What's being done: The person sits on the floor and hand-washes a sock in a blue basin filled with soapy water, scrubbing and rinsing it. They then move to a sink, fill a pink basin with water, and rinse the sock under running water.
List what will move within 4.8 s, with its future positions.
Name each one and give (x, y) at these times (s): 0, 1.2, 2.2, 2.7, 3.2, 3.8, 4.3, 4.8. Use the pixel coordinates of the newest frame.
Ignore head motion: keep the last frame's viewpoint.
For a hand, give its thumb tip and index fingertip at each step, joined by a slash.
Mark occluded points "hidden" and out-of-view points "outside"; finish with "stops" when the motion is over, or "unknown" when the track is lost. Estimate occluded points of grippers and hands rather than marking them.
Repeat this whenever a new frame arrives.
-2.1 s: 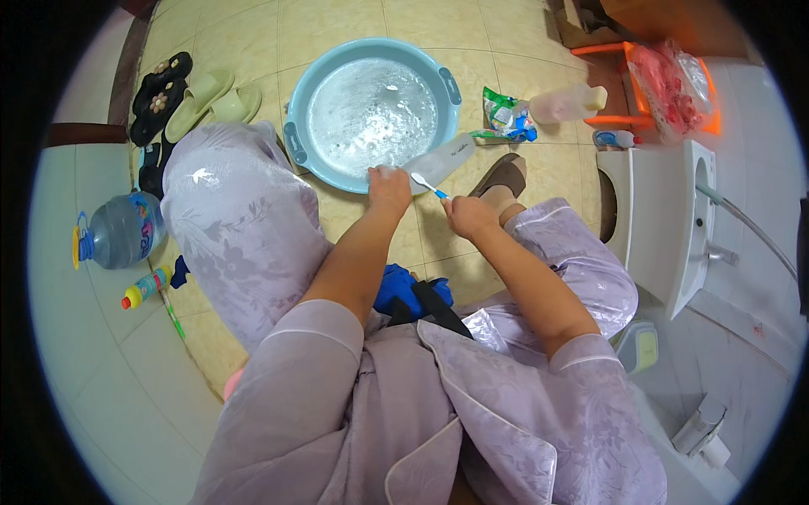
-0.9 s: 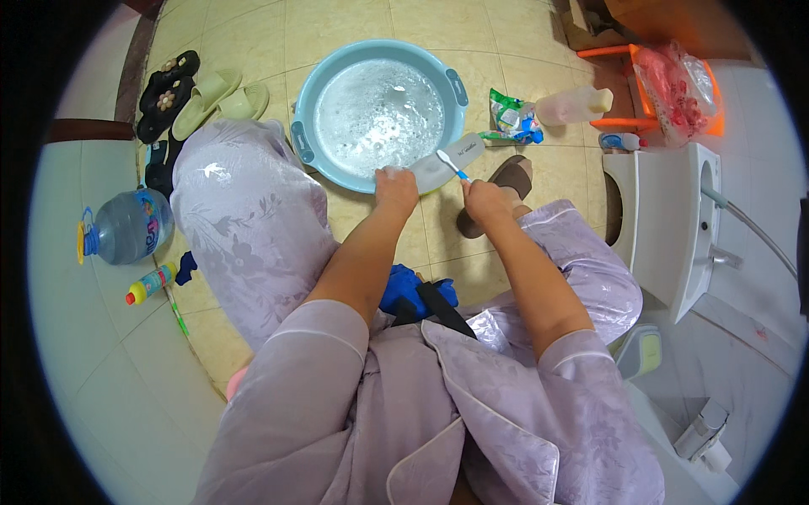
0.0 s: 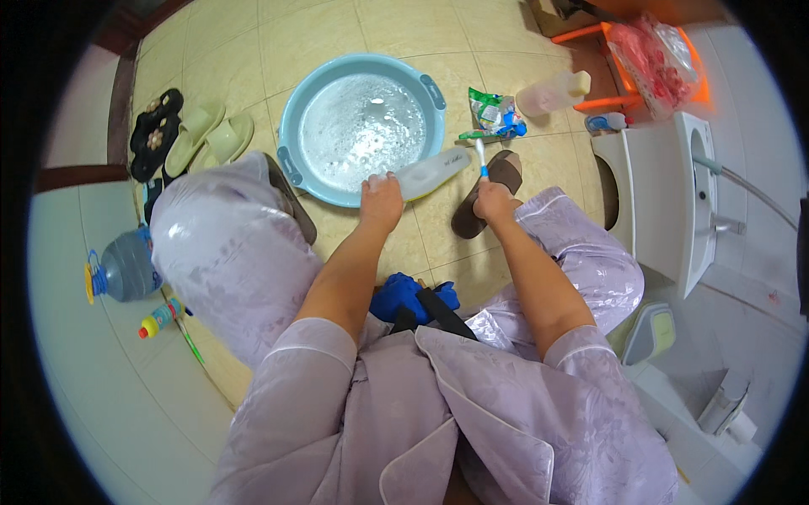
grey insole with yellow underside: (430, 173) (382, 138) (385, 134) (386, 146) (384, 140) (386, 132) (387, 132) (395, 137)
blue and white toothbrush: (483, 165) (419, 201) (419, 201) hidden hidden hidden hidden hidden
left hand: (393, 192)/(388, 176) (364, 168)/(343, 145) (369, 129)/(376, 128) (373, 143)/(371, 152) (370, 136)/(376, 137) (368, 130)/(369, 140) (371, 124)/(376, 127) (380, 126)/(388, 135)
right hand: (482, 181)/(484, 191) (420, 142)/(422, 132) (388, 123)/(388, 120) (380, 123)/(381, 126) (371, 127)/(373, 125) (388, 126)/(402, 128) (385, 120)/(389, 124) (385, 120)/(395, 128)

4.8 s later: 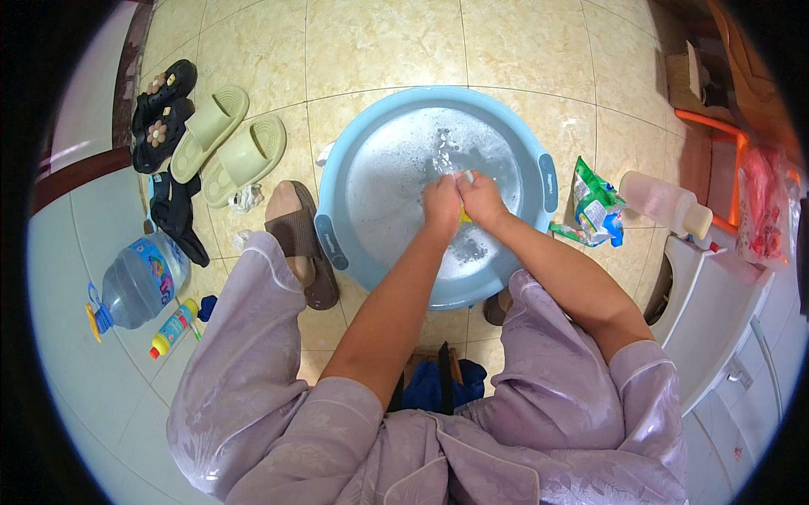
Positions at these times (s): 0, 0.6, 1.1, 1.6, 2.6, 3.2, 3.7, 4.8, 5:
grey insole with yellow underside: (463, 193) (455, 193) (463, 197) (452, 192) (452, 185) (457, 186) (454, 189) (461, 170) (462, 172)
left hand: (446, 174)/(453, 182) (433, 179)/(437, 187) (445, 174)/(456, 174) (445, 177)/(457, 183) (442, 195)/(437, 193) (434, 170)/(447, 184) (434, 169)/(441, 176) (449, 180)/(461, 174) (454, 181)/(465, 177)
right hand: (455, 172)/(464, 176) (454, 185)/(462, 188) (461, 176)/(468, 192) (449, 184)/(461, 202) (466, 182)/(474, 168) (445, 177)/(453, 176) (455, 172)/(450, 182) (456, 169)/(457, 161) (459, 162)/(464, 159)

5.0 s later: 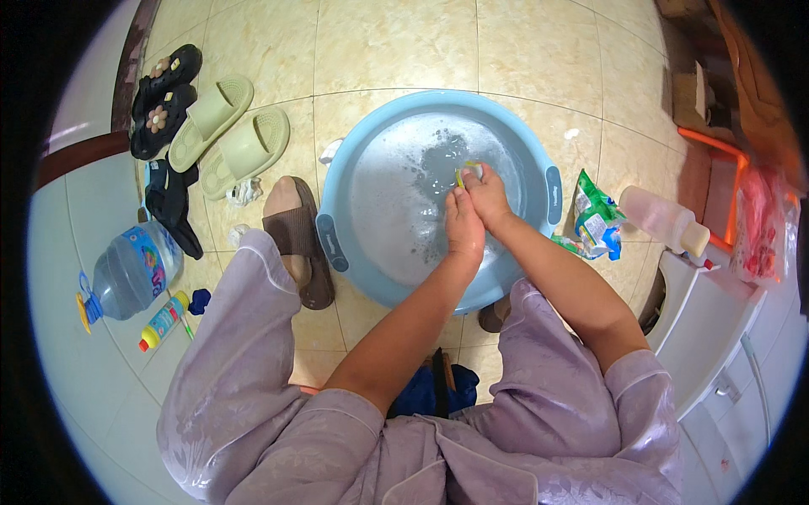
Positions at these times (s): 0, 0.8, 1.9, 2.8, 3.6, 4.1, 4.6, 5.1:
grey insole with yellow underside: (466, 178) (468, 196) (455, 208) (448, 198) (455, 184) (442, 200) (453, 208) (453, 201)
left hand: (459, 187)/(469, 184) (438, 190)/(445, 199) (443, 192)/(454, 197) (426, 179)/(437, 186) (437, 186)/(438, 186) (429, 187)/(441, 193) (444, 187)/(460, 187) (435, 180)/(425, 189)
right hand: (464, 168)/(468, 165) (465, 174)/(463, 172) (437, 189)/(452, 204) (445, 206)/(453, 190) (468, 184)/(475, 171) (430, 195)/(442, 202) (443, 182)/(456, 193) (469, 180)/(461, 182)

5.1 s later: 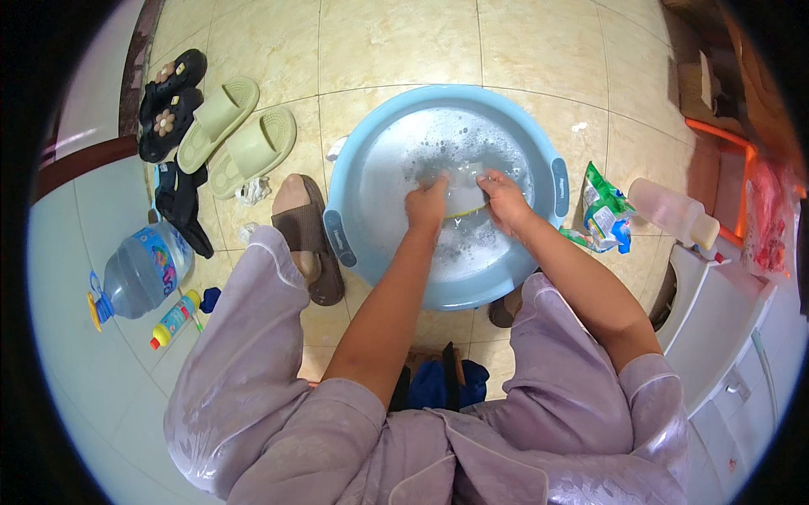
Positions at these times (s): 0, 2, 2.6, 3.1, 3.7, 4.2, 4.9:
grey insole with yellow underside: (463, 196) (457, 188) (470, 199) (440, 195) (200, 166) (220, 170) (220, 170)
white sock with dark patch: (336, 149) (336, 149) (336, 149) (336, 149) (336, 149) (336, 149) (428, 185)
left hand: (444, 174)/(435, 184) (442, 187)/(439, 168) (471, 168)/(470, 165) (486, 190)/(468, 179) (210, 145)/(193, 152) (338, 162)/(337, 146) (412, 164)/(432, 176)
right hand: (478, 175)/(470, 176) (488, 184)/(480, 170) (479, 209)/(478, 214) (485, 215)/(490, 217) (485, 210)/(483, 203) (488, 212)/(487, 201) (480, 192)/(466, 172)

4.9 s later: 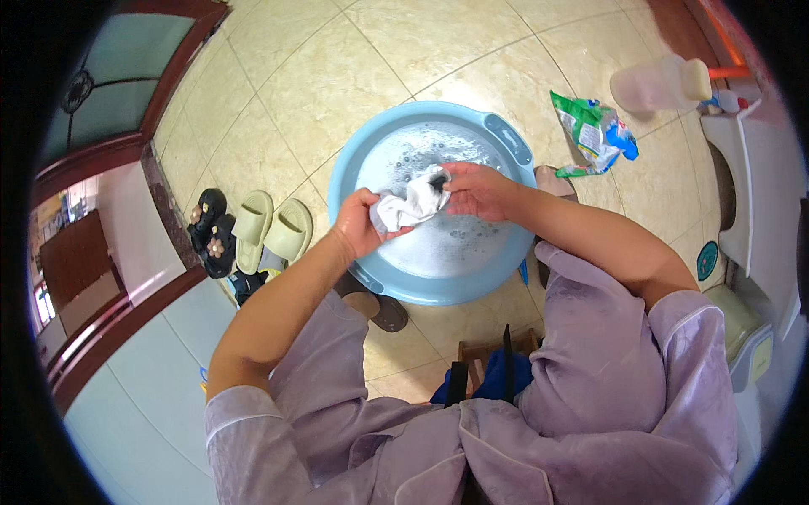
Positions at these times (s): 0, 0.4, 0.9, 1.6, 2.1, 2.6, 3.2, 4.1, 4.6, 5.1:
white sock with dark patch: (412, 202) (450, 219) (456, 230) (473, 236) (490, 225) (500, 245) (508, 240) (510, 248) (509, 233) (517, 240)
left hand: (379, 197)/(406, 194) (441, 212)/(428, 202) (441, 213)/(444, 212) (452, 219)/(458, 216) (464, 207)/(472, 207) (475, 204)/(488, 197) (483, 214)/(493, 205) (484, 209)/(502, 202) (487, 219)/(501, 207) (489, 208)/(505, 202)
right hand: (446, 185)/(433, 175) (454, 191)/(451, 177) (455, 189)/(454, 194) (462, 198)/(466, 202) (473, 189)/(477, 198) (453, 205)/(475, 209) (471, 205)/(484, 209) (463, 218)/(483, 220) (476, 202)/(493, 204) (466, 220)/(489, 222)

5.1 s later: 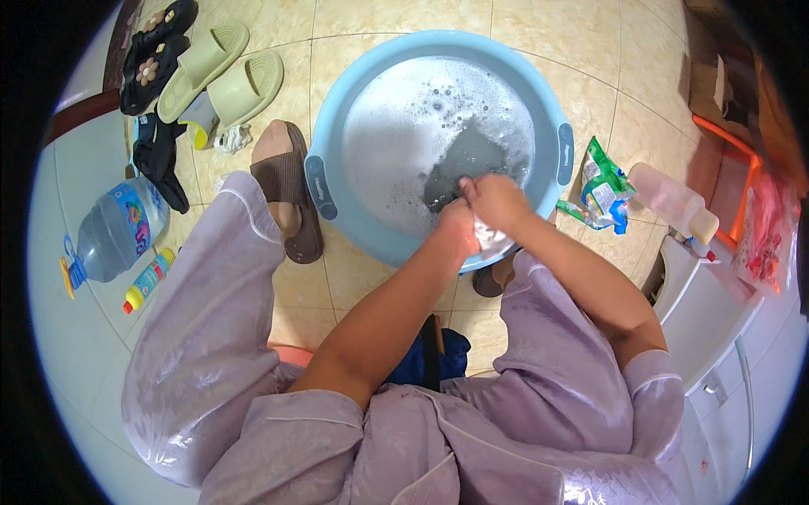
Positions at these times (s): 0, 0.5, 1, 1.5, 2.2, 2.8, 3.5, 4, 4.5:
white sock with dark patch: (489, 235) (486, 201) (482, 193) (468, 170) (464, 179) (430, 153) (442, 180) (446, 187) (435, 145)
left hand: (471, 187)/(490, 191) (470, 164)/(489, 161) (465, 143)/(478, 145) (454, 137)/(469, 140) (451, 127)/(467, 131) (428, 141)/(432, 131) (416, 131)/(431, 130) (426, 139)/(444, 141) (405, 124)/(425, 120)
right hand: (458, 189)/(472, 202) (467, 141)/(474, 160) (448, 137)/(462, 150) (467, 106)/(471, 129) (429, 133)/(439, 137) (415, 93)/(433, 109) (388, 130)/(410, 143) (404, 138)/(422, 153) (441, 82)/(442, 110)

